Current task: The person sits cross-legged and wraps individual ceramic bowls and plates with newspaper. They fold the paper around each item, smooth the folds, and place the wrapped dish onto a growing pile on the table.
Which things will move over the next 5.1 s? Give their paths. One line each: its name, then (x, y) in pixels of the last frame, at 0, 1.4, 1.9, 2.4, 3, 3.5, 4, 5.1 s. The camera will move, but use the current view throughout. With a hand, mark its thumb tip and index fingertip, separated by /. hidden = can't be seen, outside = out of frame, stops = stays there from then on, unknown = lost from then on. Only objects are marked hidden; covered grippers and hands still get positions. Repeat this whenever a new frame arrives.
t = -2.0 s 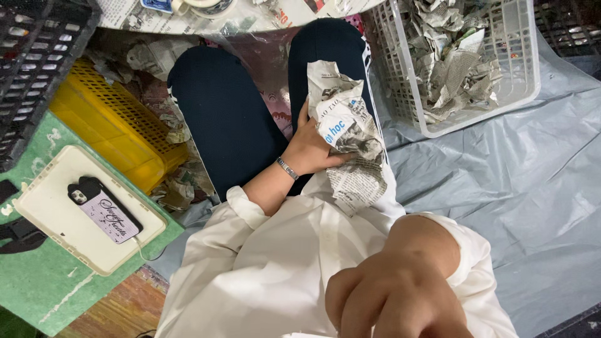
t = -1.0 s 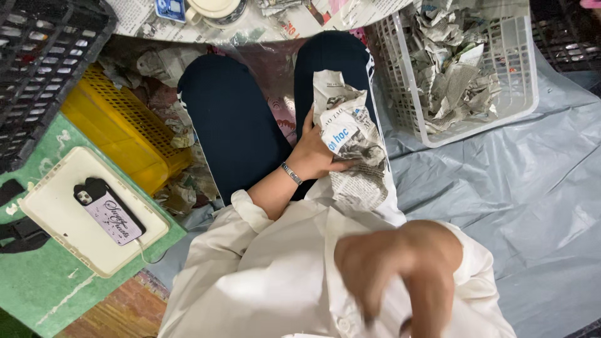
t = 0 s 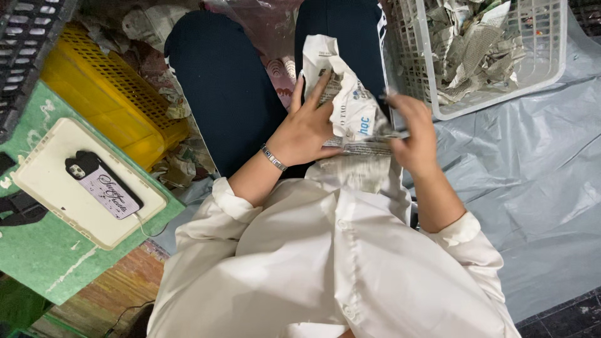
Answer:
small newspaper piece with blue headline: (349, 117) (358, 100) (354, 98) (354, 101) (357, 93) (367, 90) (330, 107) (340, 107)
left hand: (340, 155)/(333, 134) (339, 164)/(324, 147) (335, 118)/(326, 76) (354, 133)/(365, 92) (362, 137)/(351, 66) (367, 134)/(350, 73) (355, 120)/(343, 66) (342, 132)/(306, 79)
right hand: (391, 131)/(389, 95) (400, 135)/(378, 110) (378, 107)/(379, 91) (375, 77)/(375, 85) (379, 139)/(384, 111) (407, 98)/(404, 85) (344, 152)/(326, 132) (362, 107)/(366, 99)

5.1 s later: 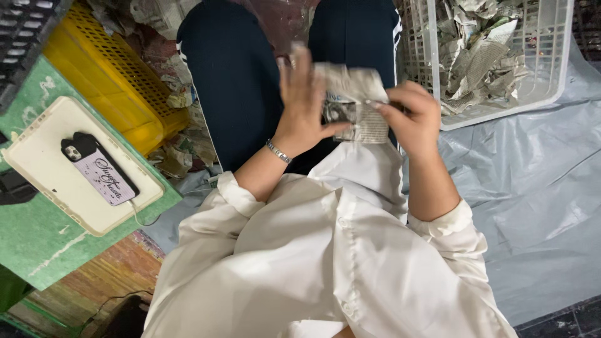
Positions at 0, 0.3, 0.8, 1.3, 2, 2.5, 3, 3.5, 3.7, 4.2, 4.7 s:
small newspaper piece with blue headline: (353, 103) (362, 125) (358, 112) (357, 96) outside outside outside hidden hidden hidden hidden
left hand: (351, 130)/(322, 72) (333, 124)/(342, 112) (338, 133)/(347, 130) (350, 88)/(343, 52) outside outside outside outside outside outside outside
right hand: (375, 105)/(380, 97) (385, 132)/(391, 130) (375, 140)/(372, 117) (375, 105)/(389, 90) outside outside outside outside outside outside outside

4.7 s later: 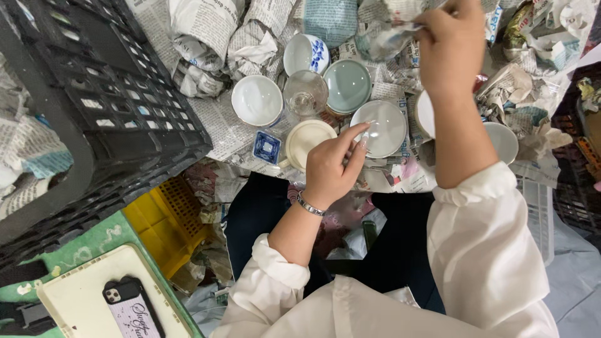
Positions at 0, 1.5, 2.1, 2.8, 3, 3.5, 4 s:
crumpled newspaper sheet with teal patch: (394, 28) (386, 26) (406, 20) (400, 42) (391, 35) (379, 97) (296, 89)
left hand: (365, 144)/(369, 124) (377, 142)/(382, 125) (380, 144)/(385, 125) (379, 148)/(385, 129) (375, 144)/(380, 123) (340, 129)/(311, 90) (293, 137)/(291, 124)
right hand: (426, 38)/(423, 27) (412, 30)/(436, 2) (419, 41)/(426, 34) (401, 40)/(414, 33) (403, 36)/(414, 33) (399, 99)/(399, 89) (435, 19)/(433, 36)

